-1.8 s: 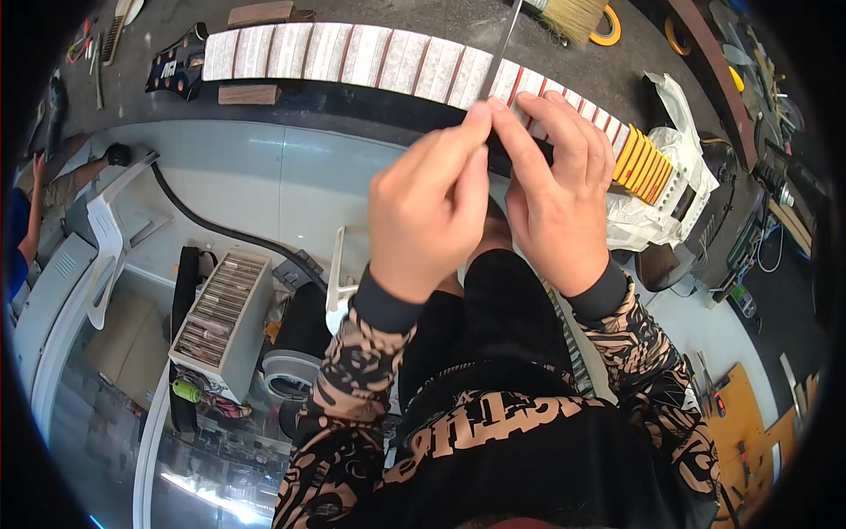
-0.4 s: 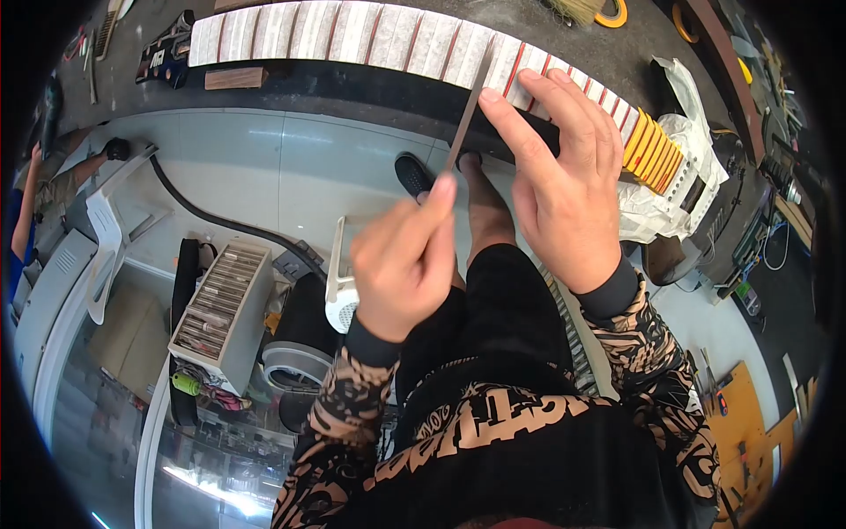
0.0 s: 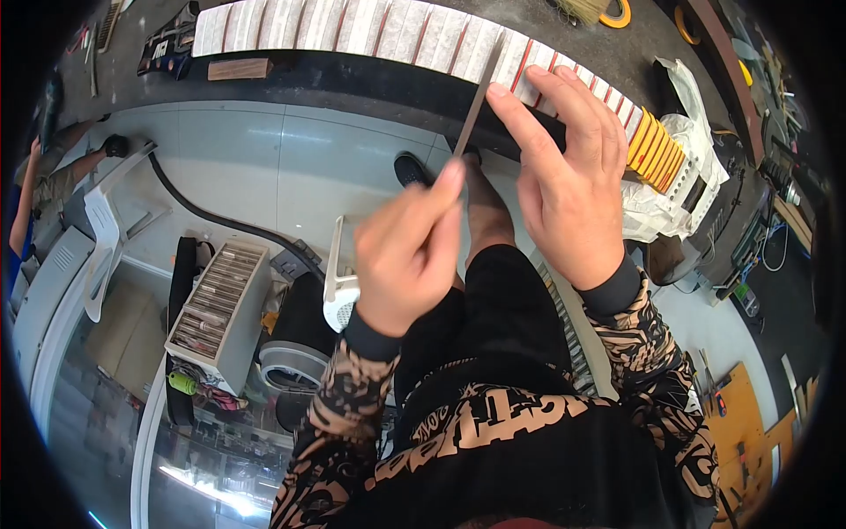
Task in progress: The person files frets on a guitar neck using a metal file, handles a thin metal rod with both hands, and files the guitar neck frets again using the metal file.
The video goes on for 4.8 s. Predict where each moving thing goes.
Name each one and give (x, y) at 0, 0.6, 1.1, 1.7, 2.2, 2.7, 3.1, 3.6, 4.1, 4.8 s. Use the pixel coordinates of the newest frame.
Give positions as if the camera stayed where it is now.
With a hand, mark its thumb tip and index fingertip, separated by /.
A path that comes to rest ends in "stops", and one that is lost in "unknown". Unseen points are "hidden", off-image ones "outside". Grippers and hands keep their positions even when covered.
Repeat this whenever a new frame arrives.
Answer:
thin metal file with wooden handle: (467, 130) (492, 81) (457, 149) (492, 67) (459, 145) (451, 161) (450, 169) (467, 115) (372, 35) (379, 94)
left hand: (449, 205)/(462, 166) (463, 155)/(477, 114) (435, 220)/(441, 186) (472, 142)/(482, 98) (435, 211)/(444, 179) (425, 227)/(437, 193) (433, 235)/(441, 193) (439, 197)/(455, 143) (398, 107)/(338, 53) (395, 167)/(353, 112)
right hand: (536, 157)/(491, 95) (532, 163)/(489, 95) (533, 158)/(487, 97) (531, 162)/(489, 98) (534, 164)/(487, 99) (530, 161)/(484, 99) (536, 158)/(487, 97) (524, 156)/(487, 87) (563, 104)/(538, 31) (563, 91)/(540, 32)

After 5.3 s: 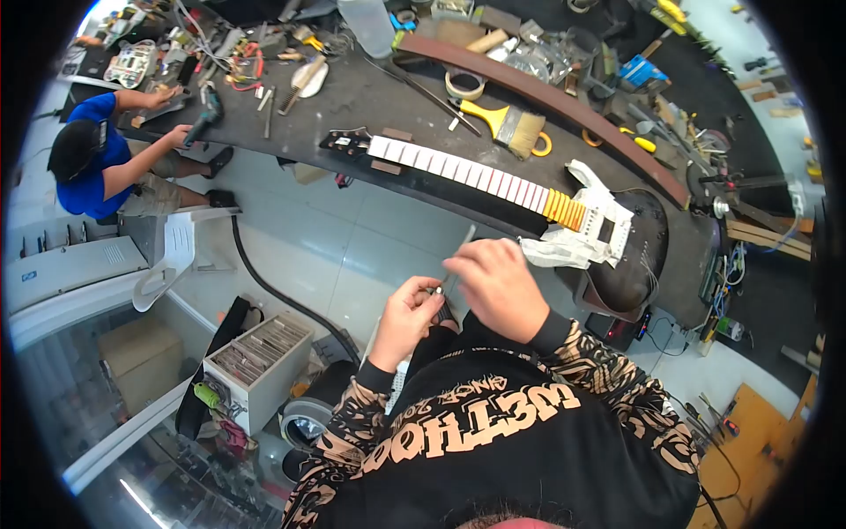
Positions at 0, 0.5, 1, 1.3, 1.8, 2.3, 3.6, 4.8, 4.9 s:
thin metal file with wooden handle: (448, 275) (374, 385) (359, 379) (367, 347) (370, 292) (382, 315) (395, 434) outside outside
left hand: (442, 295)/(441, 287) (370, 391)/(370, 385) (339, 391)/(341, 388) (345, 354)/(341, 354) (357, 306)/(352, 305) (367, 332)/(363, 331) (393, 445)/(389, 442) outside outside
right hand: (465, 288)/(453, 264) (381, 396)/(380, 379) (385, 378)/(394, 366) (422, 333)/(417, 311) (470, 245)/(465, 228) (464, 232)/(463, 225) (431, 314)/(416, 311) (470, 525)/(465, 520) (472, 523)/(467, 518)

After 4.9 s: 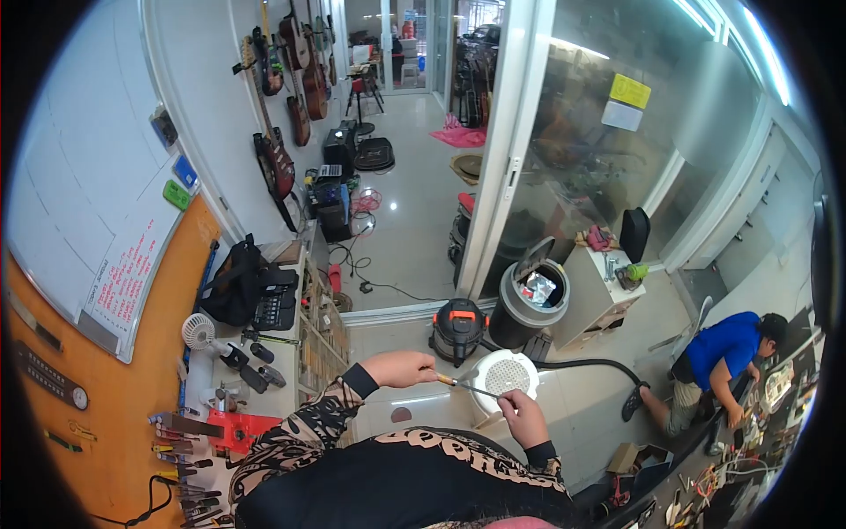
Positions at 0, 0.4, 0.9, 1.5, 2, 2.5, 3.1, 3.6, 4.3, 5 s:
thin metal file with wooden handle: (471, 387) (557, 417) (607, 453) (600, 440) (588, 435) (585, 435) (587, 438) (589, 440) (590, 442) (598, 450)
left hand: (437, 378)/(429, 375) (532, 409)/(534, 399) (593, 447)/(592, 439) (584, 435)/(583, 431) (572, 432)/(571, 427) (568, 431)/(568, 427) (567, 437)/(567, 431) (574, 435)/(575, 432) (574, 441)/(574, 435) (581, 445)/(583, 441)
right hand: (500, 402)/(502, 401) (577, 441)/(571, 444) (623, 466)/(612, 472) (622, 448)/(614, 455) (611, 441)/(603, 449) (608, 441)/(600, 448) (612, 443)/(605, 450) (607, 447)/(604, 452) (607, 447)/(603, 451) (619, 460)/(614, 466)

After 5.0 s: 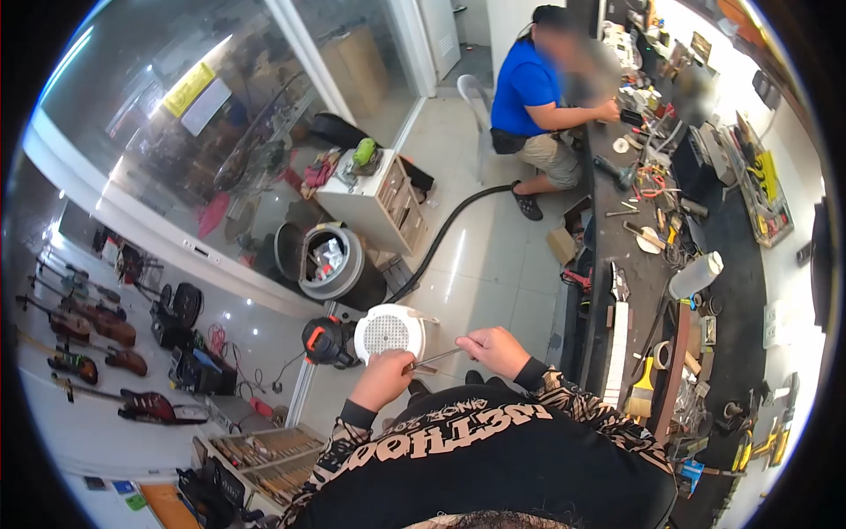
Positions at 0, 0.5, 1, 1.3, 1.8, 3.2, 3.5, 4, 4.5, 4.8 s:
thin metal file with wooden handle: (430, 360) (413, 360) (403, 363) (407, 361) (412, 360) (473, 372) (534, 372) (574, 377) (594, 382) (580, 385)
left hand: (411, 372)/(410, 367) (390, 379)/(391, 378) (383, 380)/(384, 380) (385, 377)/(387, 374) (394, 368)/(397, 365) (457, 375)/(462, 364) (524, 373)/(530, 362) (565, 376)/(569, 366) (585, 379)/(593, 371) (569, 379)/(579, 373)
right hand: (460, 346)/(469, 350) (443, 347)/(451, 348) (427, 351)/(430, 344) (433, 350)/(432, 343) (437, 361)/(435, 354) (492, 391)/(498, 387) (550, 390)/(554, 386) (586, 396)/(589, 392) (606, 406)/(604, 404) (583, 396)/(596, 382)

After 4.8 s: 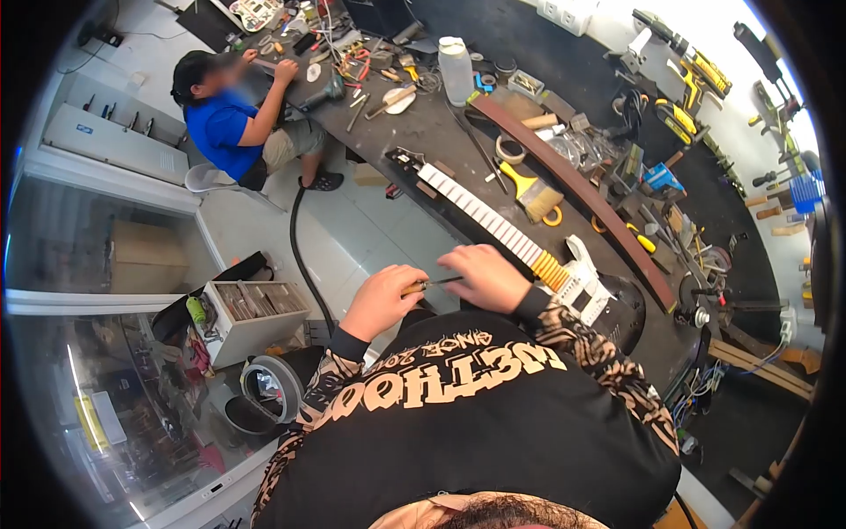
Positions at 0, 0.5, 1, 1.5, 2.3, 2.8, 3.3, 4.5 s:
thin metal file with wooden handle: (439, 282) (381, 273) (358, 255) (384, 219) (445, 156) stops
long flat metal file: (478, 148) (478, 148) (478, 148) (478, 148) (478, 148) (479, 155) hidden (410, 269)
left hand: (420, 293)/(421, 279) (361, 287)/(360, 275) (333, 264)/(330, 256) (358, 221)/(359, 211) (444, 139)/(452, 138) (466, 134)/(466, 135) (430, 133)/(433, 128) (364, 264)/(371, 260)
right hand: (449, 287)/(444, 265) (453, 275)/(451, 259) (471, 261)/(476, 257) (415, 227)/(427, 234) (474, 232)/(476, 227) (481, 256)/(485, 252) (505, 256)/(511, 239) (516, 311)/(528, 308)

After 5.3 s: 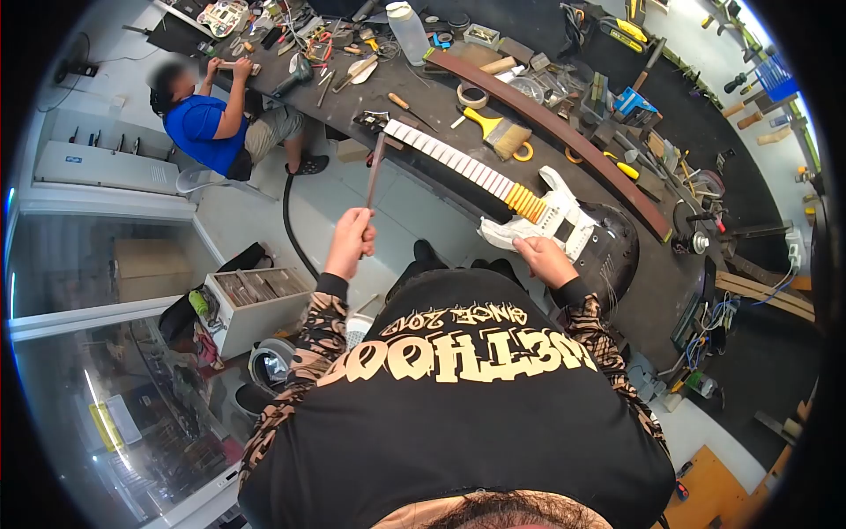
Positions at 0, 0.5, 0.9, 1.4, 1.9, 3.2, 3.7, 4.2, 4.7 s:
long flat metal file: (373, 183) (385, 151) (426, 183) (448, 198) (453, 204) (473, 166) stops
left hand: (368, 214)/(373, 215) (380, 179)/(385, 170) (410, 206)/(416, 195) (424, 221)/(430, 203) (429, 226)/(435, 211) (453, 189)/(461, 168) stops
right hand: (516, 243)/(523, 259) (466, 237)/(460, 225) (468, 202)/(464, 182) (467, 198)/(464, 171) (469, 200)/(465, 172) stops

